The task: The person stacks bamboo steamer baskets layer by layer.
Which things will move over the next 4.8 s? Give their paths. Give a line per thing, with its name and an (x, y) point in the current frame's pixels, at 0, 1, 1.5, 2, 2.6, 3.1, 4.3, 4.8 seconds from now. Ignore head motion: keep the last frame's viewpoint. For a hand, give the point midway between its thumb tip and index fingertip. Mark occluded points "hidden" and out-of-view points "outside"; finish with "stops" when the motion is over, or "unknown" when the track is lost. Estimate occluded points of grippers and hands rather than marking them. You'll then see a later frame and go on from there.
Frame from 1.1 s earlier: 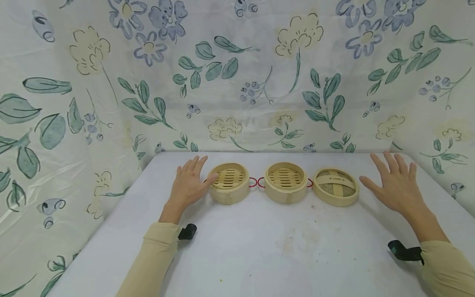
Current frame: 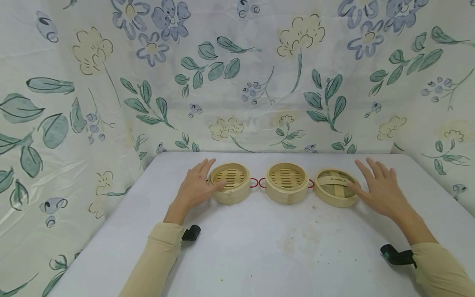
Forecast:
left hand: (208, 169) (214, 176) stops
right hand: (338, 172) (326, 175) (319, 177) (312, 180) (295, 181) (286, 181) (269, 184) (270, 184)

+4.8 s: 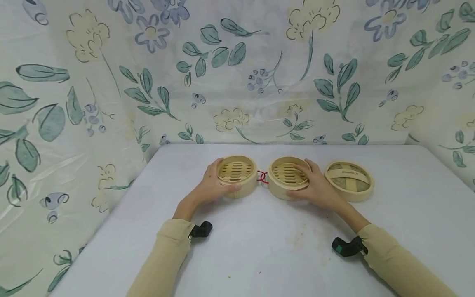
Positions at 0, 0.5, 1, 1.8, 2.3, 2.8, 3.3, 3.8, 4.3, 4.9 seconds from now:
bamboo steamer basket with red handles: (237, 176) (237, 176) (237, 176) (242, 177) (251, 180) (258, 181) (257, 184) (257, 187) stops
bamboo steamer basket with red handles: (289, 177) (291, 176) (291, 176) (293, 167) (294, 164) (288, 165) (271, 166) (263, 165) (259, 166) (257, 167)
left hand: (220, 171) (220, 171) (220, 171) (225, 172) (233, 176) (238, 179) stops
right hand: (278, 177) (281, 173) (281, 177) (282, 168) (284, 165) (279, 165) (262, 166) (253, 164) (250, 164) (248, 165)

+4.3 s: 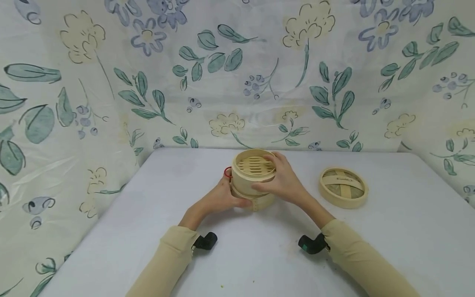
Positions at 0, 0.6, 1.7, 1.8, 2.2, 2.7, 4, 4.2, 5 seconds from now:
right hand: (245, 170) (243, 170) (243, 171) (246, 170) (272, 164) (302, 170) (326, 188) stops

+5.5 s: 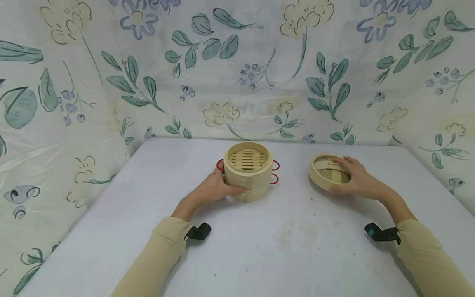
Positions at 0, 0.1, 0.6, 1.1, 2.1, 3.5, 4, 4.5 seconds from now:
woven bamboo steamer lid: (332, 173) (331, 173) (328, 167) (318, 160) (287, 150) (248, 151) (247, 154) (247, 155)
right hand: (318, 173) (317, 172) (313, 167) (304, 162) (274, 153) (234, 153) stops

